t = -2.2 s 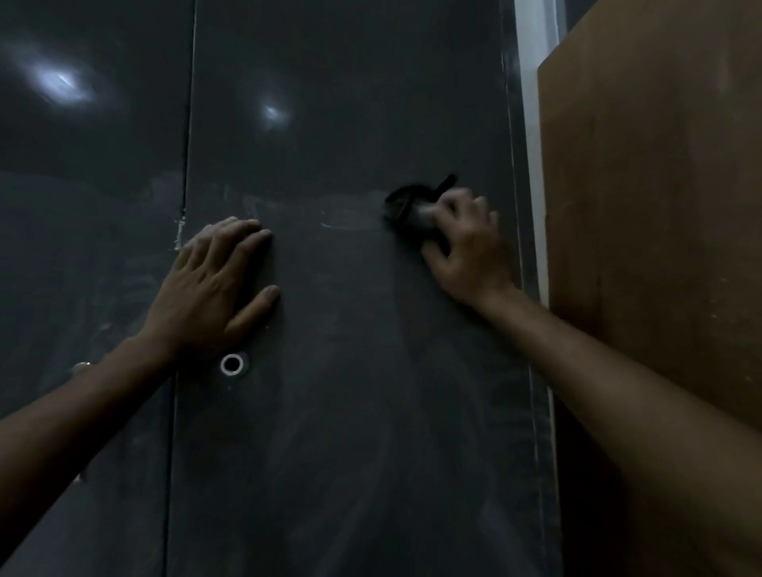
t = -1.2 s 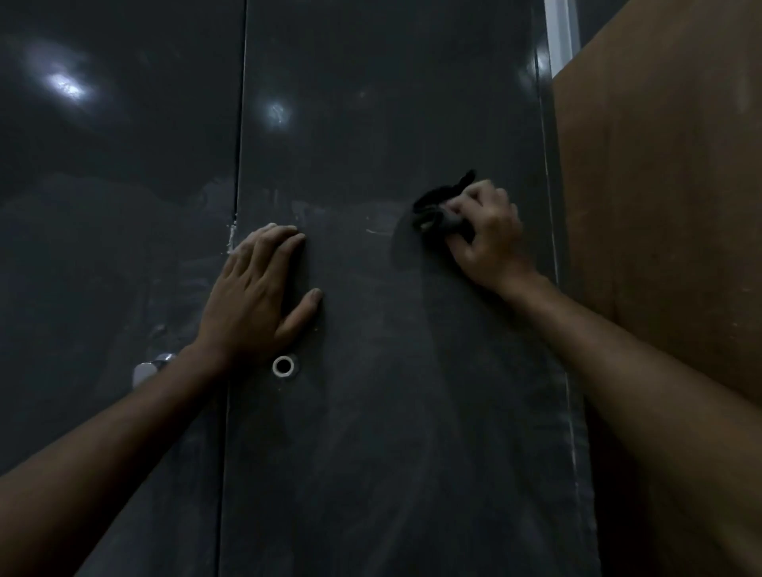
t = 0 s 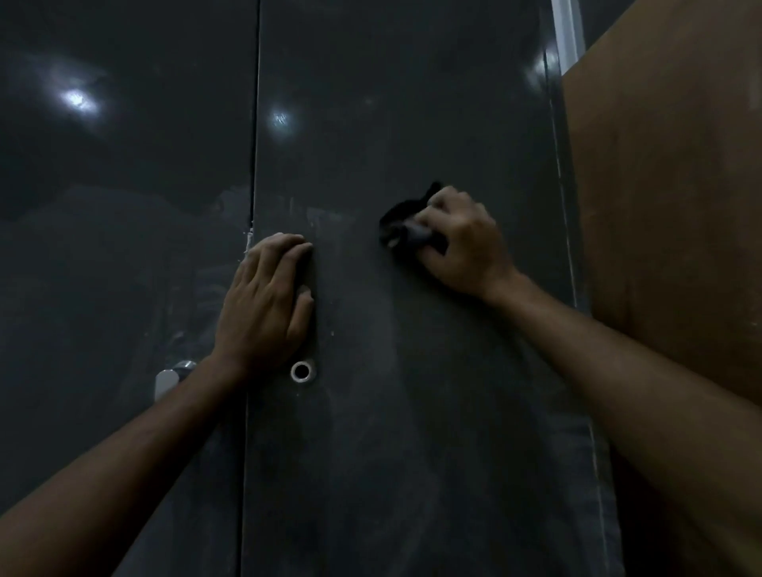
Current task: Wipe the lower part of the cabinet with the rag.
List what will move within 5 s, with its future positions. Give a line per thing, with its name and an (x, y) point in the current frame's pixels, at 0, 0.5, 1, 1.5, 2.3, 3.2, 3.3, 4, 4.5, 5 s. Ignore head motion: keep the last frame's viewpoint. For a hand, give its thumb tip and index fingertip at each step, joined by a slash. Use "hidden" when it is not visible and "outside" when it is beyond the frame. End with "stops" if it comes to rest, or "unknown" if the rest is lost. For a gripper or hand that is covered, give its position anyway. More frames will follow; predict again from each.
dark grey rag: (411, 227) (506, 220) (482, 306) (430, 224) (318, 215) (288, 174) (220, 253) (203, 196) (194, 307) (216, 235)
left hand: (304, 287)/(302, 247) (310, 291)/(303, 248) (314, 290)/(306, 248) (298, 311)/(298, 267) (176, 328)/(165, 280) (165, 323)/(162, 279) (165, 324)/(163, 278) (127, 310)/(118, 277) (129, 308)/(133, 287) (130, 310)/(138, 292)
right hand: (414, 238)/(418, 225) (506, 247)/(512, 231) (490, 317)/(492, 289) (434, 238)/(436, 224) (331, 230)/(332, 219) (287, 199)/(294, 190) (237, 275)/(236, 256) (217, 222)/(227, 213) (221, 324)/(216, 305) (240, 259)/(246, 246)

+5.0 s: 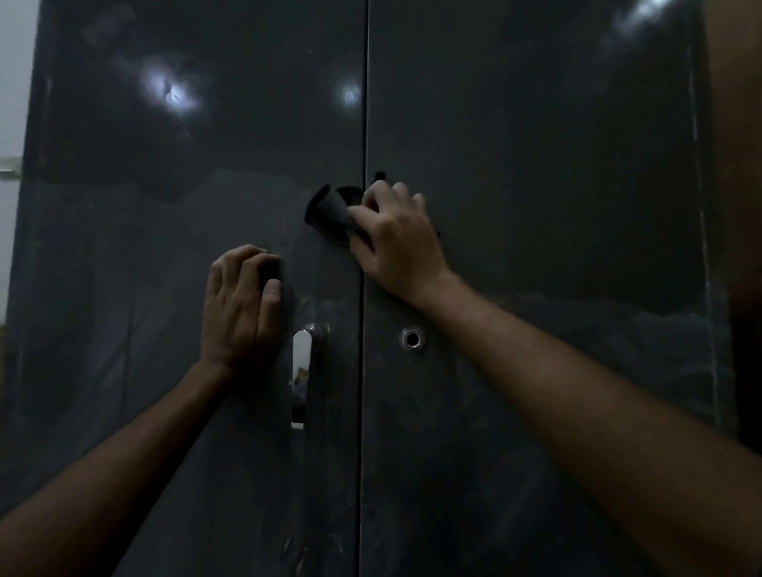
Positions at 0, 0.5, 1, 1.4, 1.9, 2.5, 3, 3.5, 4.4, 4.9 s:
dark grey rag: (337, 212) (318, 322) (332, 293) (321, 302) (298, 343) (327, 290) (258, 266) (255, 288) (189, 232) (287, 282)
left hand: (271, 279)/(272, 264) (268, 283)/(271, 261) (272, 289)/(270, 260) (260, 319)/(277, 338) (226, 323)/(315, 367) (240, 313)/(281, 347) (211, 316)/(185, 275) (208, 324)/(187, 277) (188, 245)/(172, 214) (276, 292)/(295, 256)
right hand: (358, 234)/(361, 223) (340, 350)/(344, 337) (355, 319)/(350, 304) (340, 329)/(319, 291) (324, 364)/(308, 355) (356, 307)/(345, 280) (282, 280)/(278, 268) (278, 302)/(278, 287) (255, 365)/(265, 335) (271, 371)/(274, 339)

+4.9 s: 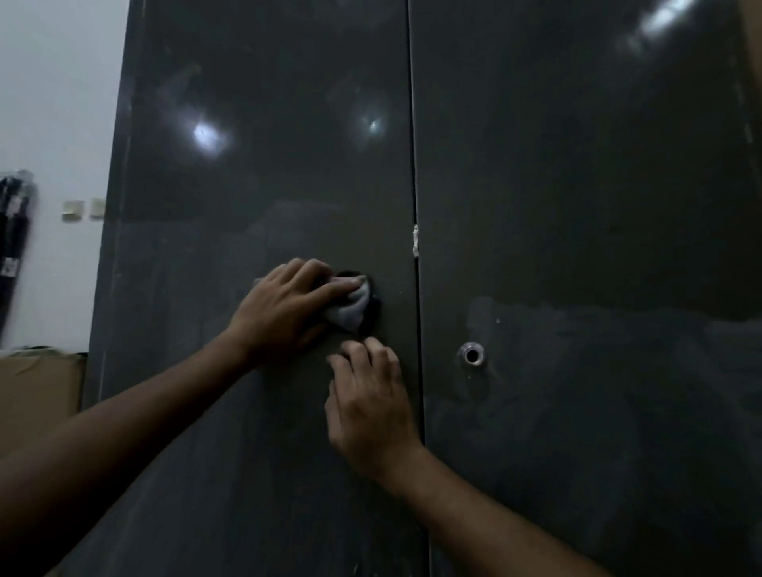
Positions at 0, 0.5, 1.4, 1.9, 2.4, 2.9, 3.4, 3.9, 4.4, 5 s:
dark grey rag: (346, 303) (312, 287) (275, 361) (242, 338) (216, 293) (153, 278) (112, 302) (107, 317) (165, 348) (154, 366)
left hand: (338, 313)/(353, 278) (298, 295)/(313, 261) (266, 365)/(285, 331) (228, 344)/(242, 307) (205, 309)/(211, 268) (146, 295)/(129, 264) (120, 315)/(99, 311) (117, 336)/(97, 342) (168, 372)/(153, 344) (141, 382)/(142, 339)
right hand: (336, 391)/(337, 359) (336, 393)/(337, 366) (332, 390)/(335, 371) (333, 391)/(338, 369) (332, 392)/(338, 365) (331, 390)/(338, 364) (328, 391)/(337, 364) (327, 390)/(337, 364) (326, 391)/(336, 366) (320, 394)/(334, 367)

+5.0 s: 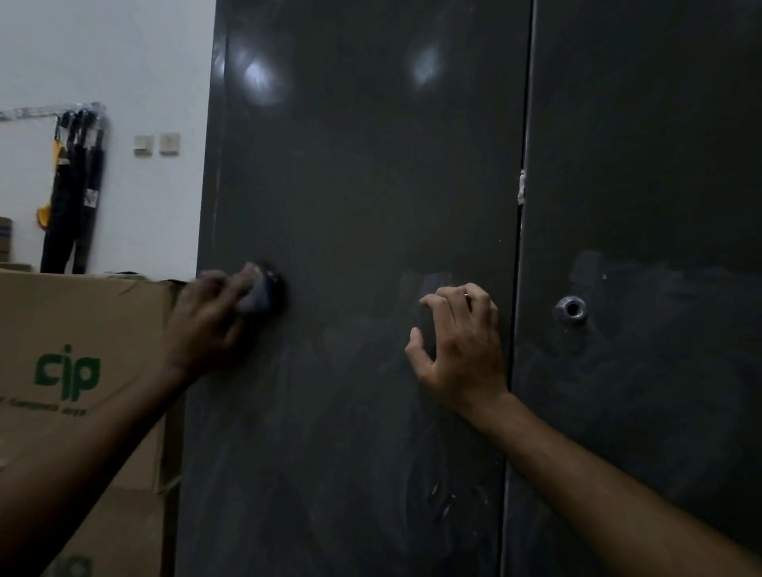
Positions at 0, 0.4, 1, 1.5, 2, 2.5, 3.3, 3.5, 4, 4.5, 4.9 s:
dark grey rag: (257, 293) (280, 314) (357, 236) (411, 223) (423, 255) (427, 300) (453, 375) (463, 334) (489, 365) (524, 340) (577, 295)
left hand: (247, 306)/(246, 267) (269, 327)/(274, 284) (352, 258)/(348, 210) (401, 241)/(404, 196) (412, 275)/(422, 232) (421, 306)/(420, 272) (427, 272)/(464, 306) (425, 272)/(471, 305) (503, 304)/(497, 289) (494, 307)/(491, 285) (499, 315)/(489, 292)
right hand: (417, 332)/(430, 308) (416, 333)/(430, 308) (418, 330)/(440, 295) (420, 319)/(456, 277) (433, 314)/(460, 275) (471, 309)/(478, 314) (470, 388)/(451, 361) (477, 354)/(458, 324) (493, 390)/(483, 372) (547, 350)/(542, 335) (584, 319)/(582, 292)

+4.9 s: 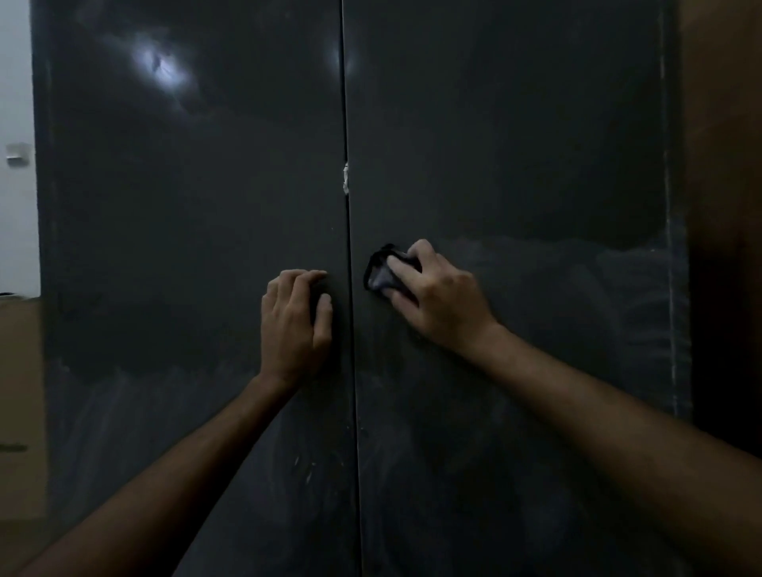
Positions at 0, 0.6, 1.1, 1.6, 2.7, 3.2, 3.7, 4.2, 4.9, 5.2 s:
dark grey rag: (388, 271) (385, 337) (447, 266) (485, 227) (534, 285) (667, 226) (674, 214) (637, 235) (680, 292) (680, 357)
left hand: (326, 296)/(321, 277) (325, 298)/(323, 280) (327, 300)/(320, 280) (327, 300)/(320, 283) (321, 296)/(320, 276) (325, 296)/(321, 277) (327, 297)/(320, 277) (328, 299)/(320, 278) (340, 305)/(322, 279) (340, 305)/(322, 279)
right hand: (391, 291)/(396, 268) (397, 351)/(391, 328) (447, 279)/(456, 261) (480, 240)/(490, 227) (544, 297)/(540, 276) (657, 233)/(668, 233) (670, 218)/(684, 219) (629, 243)/(642, 237) (674, 296)/(689, 301) (668, 355)/(685, 356)

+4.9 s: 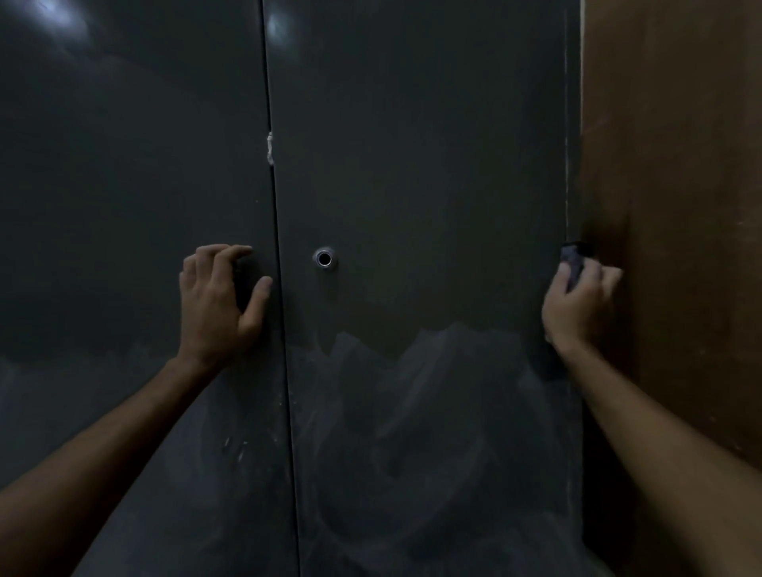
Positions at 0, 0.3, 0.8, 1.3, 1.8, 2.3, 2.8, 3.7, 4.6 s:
dark grey rag: (574, 264) (572, 320) (544, 299) (501, 299) (571, 377) (426, 385) (405, 382) (310, 370) (267, 321)
left hand: (266, 280)/(246, 253) (265, 280)/(246, 253) (265, 279)/(246, 255) (265, 283)/(246, 255) (269, 285)/(246, 254) (267, 287)/(246, 255) (258, 281)/(244, 255) (247, 282)/(245, 255) (238, 288)/(238, 248)
right hand: (569, 267)/(580, 272) (562, 318)/(577, 319) (540, 313)/(553, 299) (496, 314)/(511, 292) (568, 374)/(573, 378) (432, 387)/(420, 363) (412, 381)/(396, 356) (315, 376)/(306, 347) (258, 335)/(263, 310)

